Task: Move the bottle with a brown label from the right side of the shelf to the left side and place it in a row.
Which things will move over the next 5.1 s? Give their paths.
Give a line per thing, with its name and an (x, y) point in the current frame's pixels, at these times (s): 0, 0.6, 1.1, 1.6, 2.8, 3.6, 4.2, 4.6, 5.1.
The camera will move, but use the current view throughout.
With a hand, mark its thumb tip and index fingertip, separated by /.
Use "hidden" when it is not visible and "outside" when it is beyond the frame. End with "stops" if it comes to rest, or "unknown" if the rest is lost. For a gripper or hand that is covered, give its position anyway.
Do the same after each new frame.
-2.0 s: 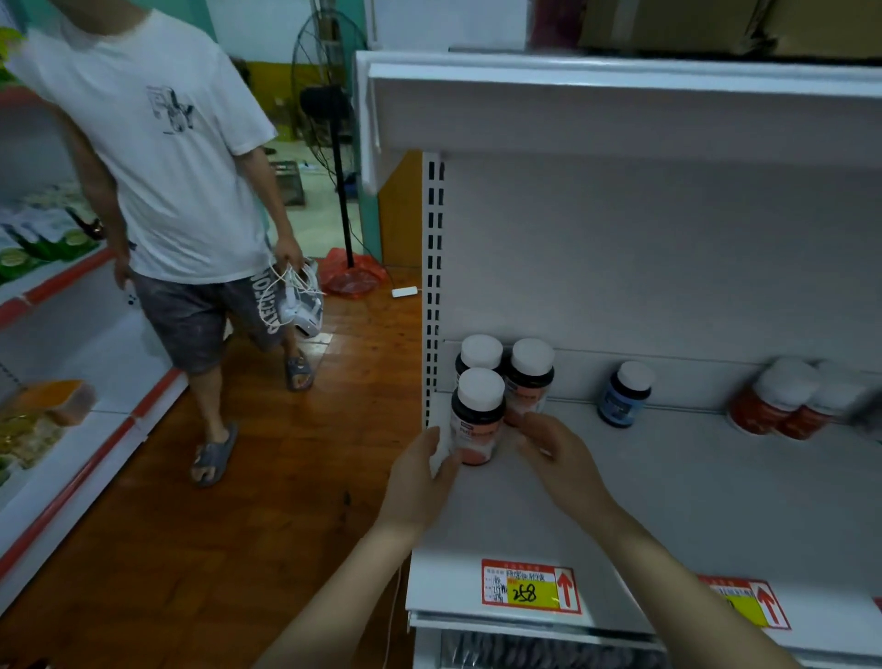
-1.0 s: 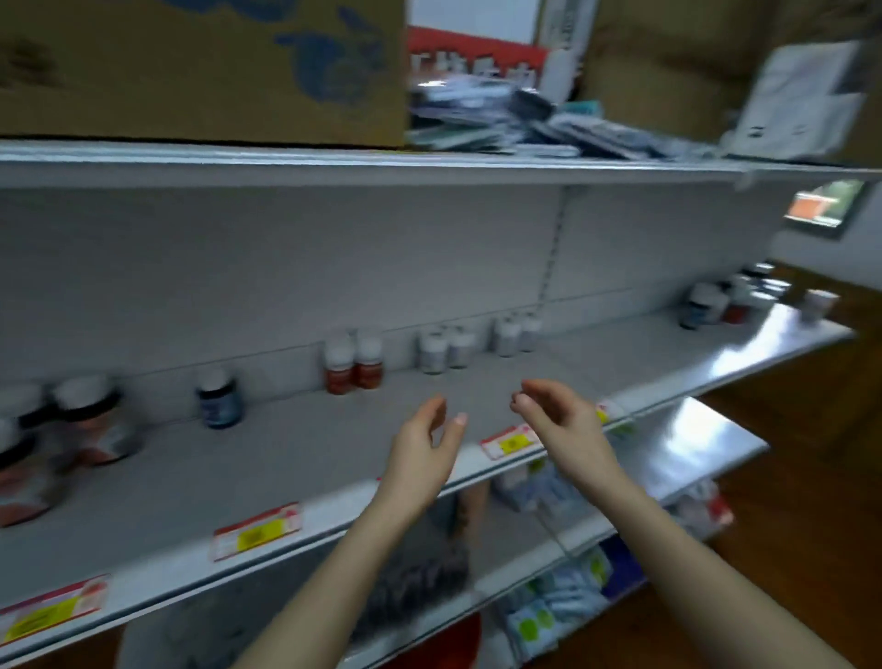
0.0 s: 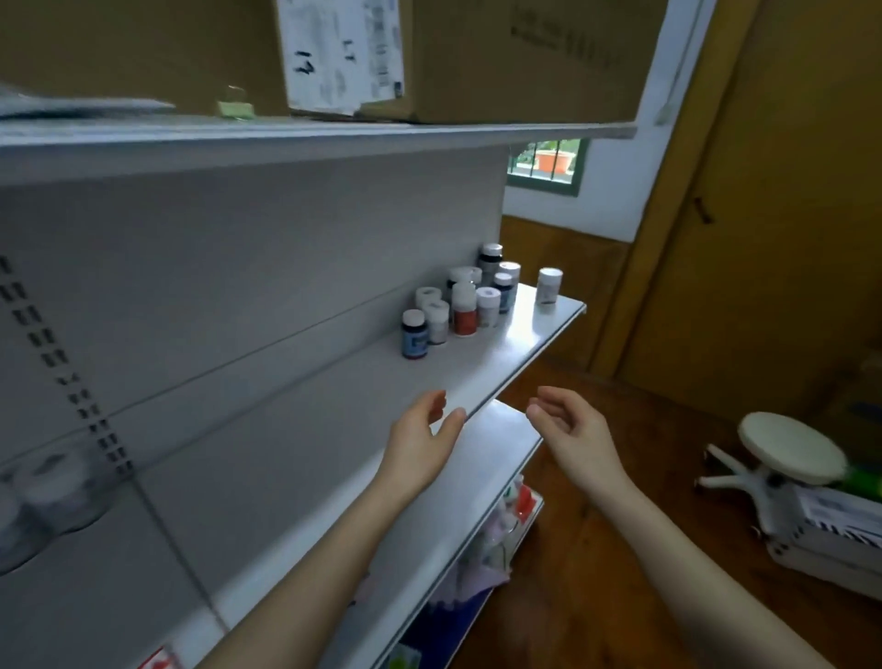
left hand: (459, 408)/(442, 387) (420, 351)/(398, 343) (418, 341)/(403, 329) (426, 330)/(412, 326) unknown
right hand: (528, 404)/(532, 384) (463, 339)/(455, 330) (433, 346)/(421, 341) (432, 319)/(420, 307) outside unknown

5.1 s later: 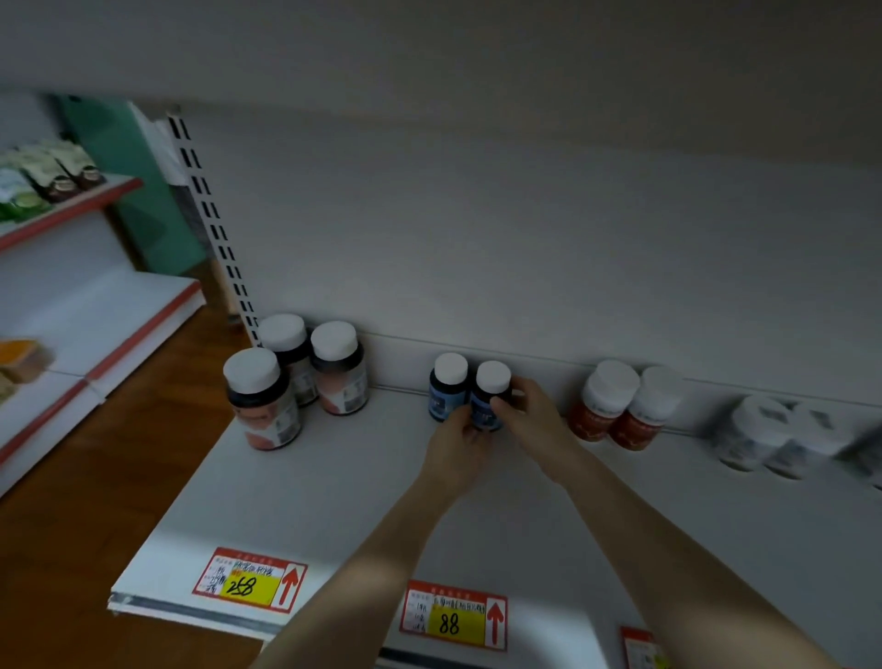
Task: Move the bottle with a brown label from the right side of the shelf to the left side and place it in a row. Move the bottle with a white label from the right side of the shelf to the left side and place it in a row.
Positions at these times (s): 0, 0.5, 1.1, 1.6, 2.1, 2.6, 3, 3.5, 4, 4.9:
left hand: (479, 430)/(481, 418) (466, 432)/(462, 415) (452, 529)/(444, 486) outside unknown
right hand: (491, 396)/(502, 375) (505, 398)/(526, 385) (524, 523)/(533, 506) outside unknown

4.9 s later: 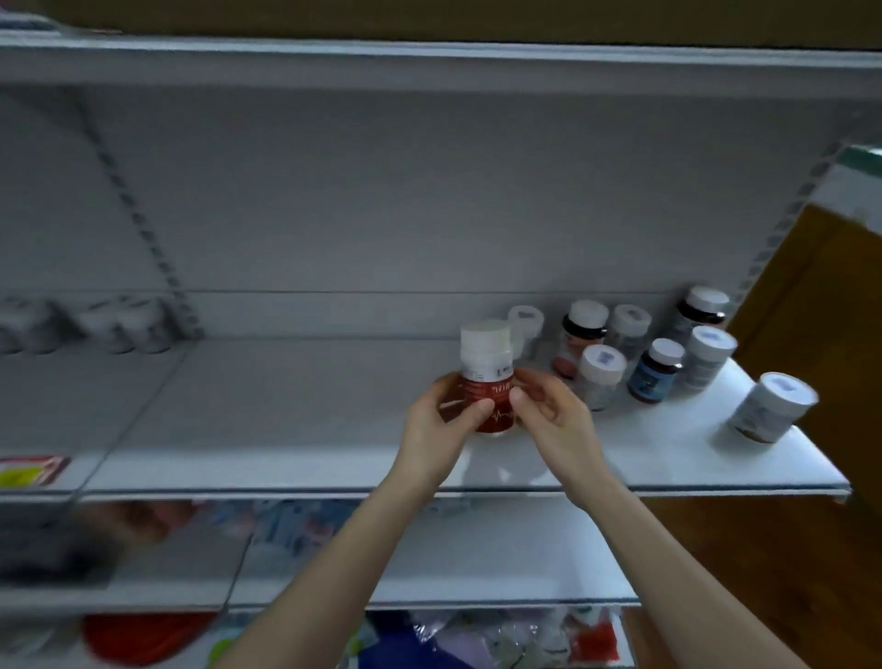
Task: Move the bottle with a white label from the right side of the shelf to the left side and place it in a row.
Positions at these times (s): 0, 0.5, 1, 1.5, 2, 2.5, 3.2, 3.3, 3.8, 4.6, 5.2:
white bottle with red-brown label: (488, 378) (177, 424) outside outside outside outside outside outside outside stops
left hand: (490, 403)/(481, 373) (164, 455)/(166, 422) outside outside outside outside outside outside outside outside/(54, 403) (400, 467)/(428, 440)
right hand: (509, 390)/(505, 370) (201, 433)/(197, 417) outside outside outside outside outside outside outside (38, 431)/(92, 413) (438, 491)/(474, 477)

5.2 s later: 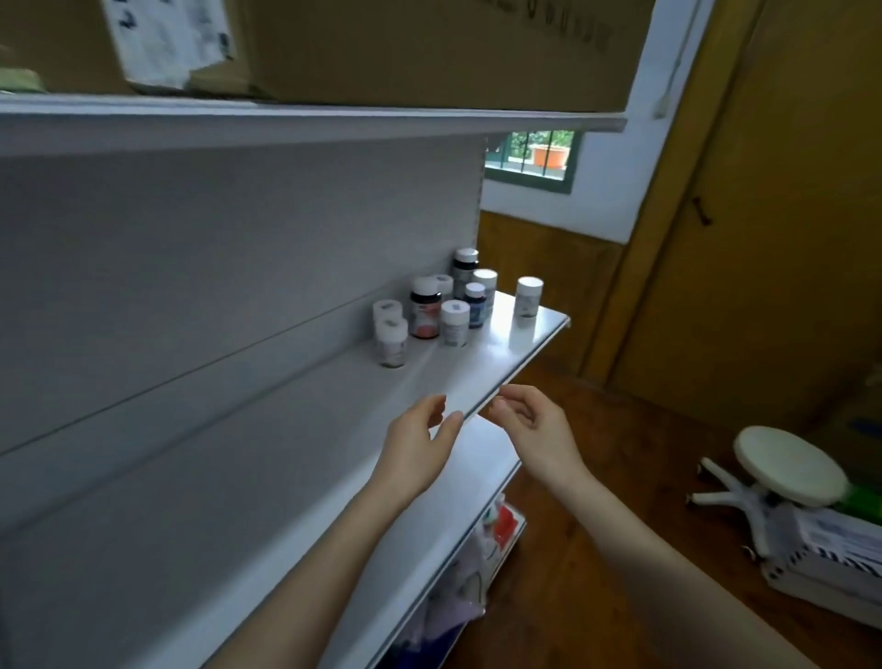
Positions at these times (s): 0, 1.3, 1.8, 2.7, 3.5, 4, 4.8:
white bottle with dark-striped white label: (455, 323) (445, 316) (369, 350) outside outside outside outside
left hand: (457, 409)/(445, 391) (446, 316)/(435, 311) (357, 352)/(352, 344) outside outside outside outside
right hand: (492, 399)/(494, 384) (455, 313)/(449, 308) (372, 335)/(368, 330) outside outside outside outside

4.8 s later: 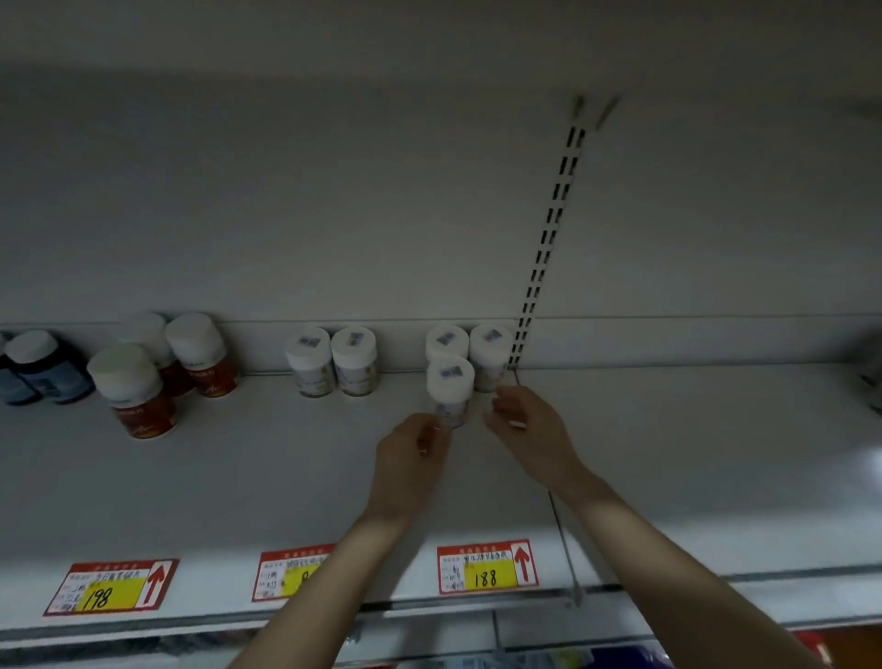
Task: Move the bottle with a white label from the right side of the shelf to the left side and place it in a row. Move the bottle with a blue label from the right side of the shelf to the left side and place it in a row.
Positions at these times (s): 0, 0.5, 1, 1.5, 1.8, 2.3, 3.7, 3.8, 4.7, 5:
white bottle with white and gold label: outside outside outside outside outside outside outside outside (294, 421) (285, 418)
left hand: (442, 422)/(439, 415) (714, 436)/(696, 418) outside outside outside outside outside outside (290, 441)/(282, 411) (277, 439)/(277, 407)
right hand: (484, 412)/(491, 389) (729, 428)/(720, 418) outside outside outside outside outside (535, 649)/(526, 657) (315, 410)/(294, 406) (312, 394)/(299, 401)

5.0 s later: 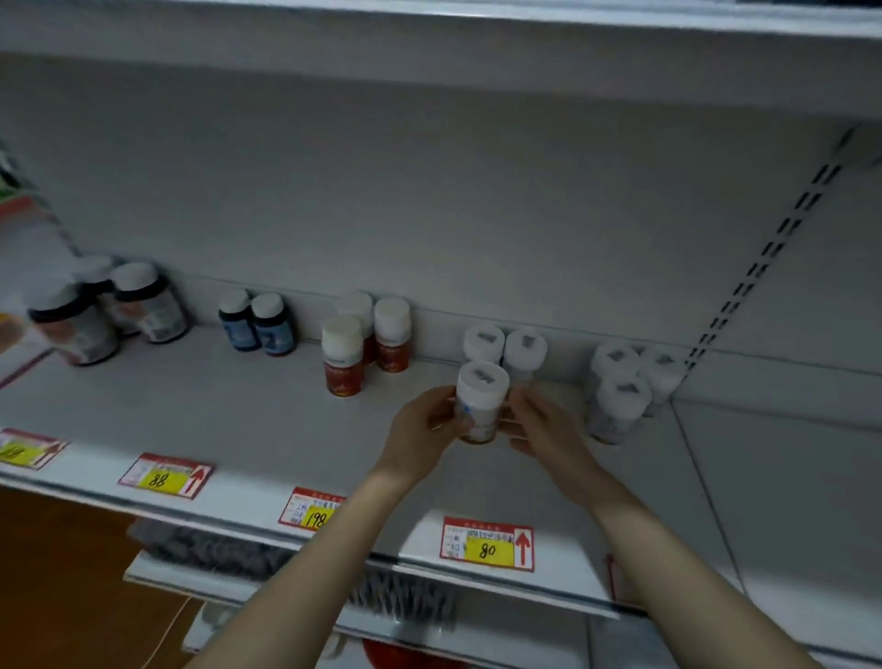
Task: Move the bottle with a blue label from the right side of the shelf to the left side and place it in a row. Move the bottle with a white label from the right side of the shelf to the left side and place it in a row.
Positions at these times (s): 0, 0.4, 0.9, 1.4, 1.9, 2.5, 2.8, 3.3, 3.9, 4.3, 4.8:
white bottle with white and gold label: (480, 401) (473, 396) (475, 383) (474, 385) (474, 385) (474, 385) hidden hidden hidden hidden hidden
left hand: (465, 419)/(463, 391) (464, 415)/(459, 386) (463, 402)/(460, 375) (441, 395)/(439, 389) (549, 423)/(554, 421) outside outside outside outside outside outside
right hand: (510, 384)/(492, 388) (500, 385)/(481, 390) (501, 375)/(485, 384) (512, 380)/(500, 402) (602, 426)/(582, 433) outside outside outside outside outside outside

